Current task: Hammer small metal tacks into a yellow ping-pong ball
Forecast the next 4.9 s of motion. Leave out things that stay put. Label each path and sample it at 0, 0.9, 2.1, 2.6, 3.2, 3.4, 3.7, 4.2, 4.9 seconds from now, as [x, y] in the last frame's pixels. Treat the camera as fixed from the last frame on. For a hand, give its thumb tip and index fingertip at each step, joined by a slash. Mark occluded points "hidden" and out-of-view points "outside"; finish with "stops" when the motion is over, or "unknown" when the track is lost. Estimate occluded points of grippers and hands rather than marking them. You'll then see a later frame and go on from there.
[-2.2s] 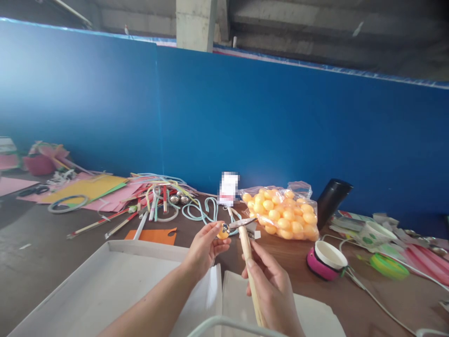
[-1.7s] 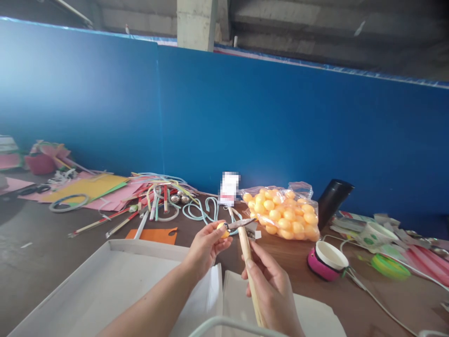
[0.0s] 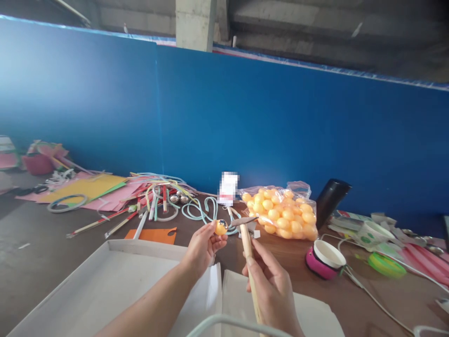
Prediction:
small hammer with wooden handle: [248, 255] [246, 256] [234, 297] stops
yellow ping-pong ball studded with tacks: [220, 227] [220, 226] [244, 255] [244, 251] [244, 249] [244, 248] [244, 248] [250, 247] [265, 245]
left hand: [217, 223]/[221, 225] [215, 221]/[222, 222] [246, 257]/[246, 252] [241, 260]/[249, 244] [244, 256]/[246, 240] [242, 256]/[246, 240] [242, 256]/[245, 242] [233, 255]/[244, 240] [248, 232]/[250, 233]
right hand: [250, 256]/[250, 239] [248, 255]/[248, 240] [242, 259]/[242, 239] [245, 253]/[244, 239] [253, 248]/[244, 237] [252, 247]/[244, 237] [251, 248]/[243, 237] [251, 249]/[252, 239] [273, 243]/[265, 239]

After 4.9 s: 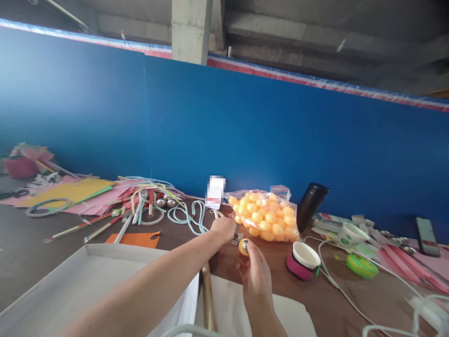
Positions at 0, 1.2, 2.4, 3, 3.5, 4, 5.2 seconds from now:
yellow ping-pong ball studded with tacks: [244, 247] [226, 252] [222, 246] [221, 248] stops
left hand: [231, 235]/[233, 236] [218, 252]/[224, 254] [214, 245]/[215, 246] [214, 246]/[215, 247] [215, 247]/[217, 250] [214, 247]/[214, 253] [214, 248]/[213, 253]
right hand: [251, 244]/[245, 241] [228, 247]/[225, 241] [225, 249]/[227, 233] [225, 250]/[228, 233] [223, 252]/[224, 236] stops

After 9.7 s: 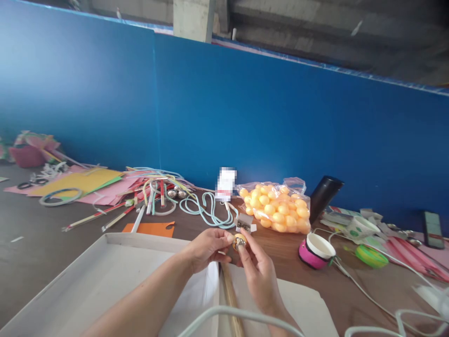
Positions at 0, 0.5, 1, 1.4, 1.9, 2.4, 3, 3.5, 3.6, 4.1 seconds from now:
left hand: [235, 238]/[230, 245] [234, 238]/[230, 244] [235, 236]/[231, 244] [236, 236]/[233, 243] [237, 236]/[233, 243] [234, 233]/[229, 239] [234, 233]/[234, 238] [235, 235]/[233, 238] [232, 231]/[233, 236] [235, 235]/[238, 234]

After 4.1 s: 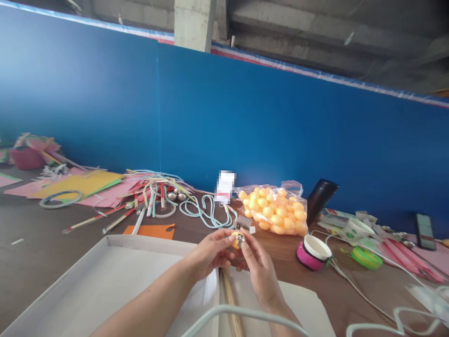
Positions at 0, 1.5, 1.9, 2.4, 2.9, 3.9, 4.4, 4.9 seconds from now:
small hammer with wooden handle: [229, 289] [241, 248] [249, 241] [243, 246] [235, 248] hidden hidden [238, 245]
yellow ping-pong ball studded with tacks: [238, 240] [221, 222] [220, 223] [219, 223] [219, 222] [229, 234] [224, 228] [222, 222]
left hand: [234, 236]/[238, 236] [215, 219]/[221, 218] [215, 219]/[220, 220] [215, 217]/[219, 219] [216, 219]/[220, 217] [220, 228]/[232, 225] [220, 223]/[225, 220] [218, 219]/[220, 216]
right hand: [245, 242]/[243, 227] [239, 255]/[238, 247] [249, 246]/[245, 238] [246, 255]/[243, 236] [241, 257]/[237, 239] unknown

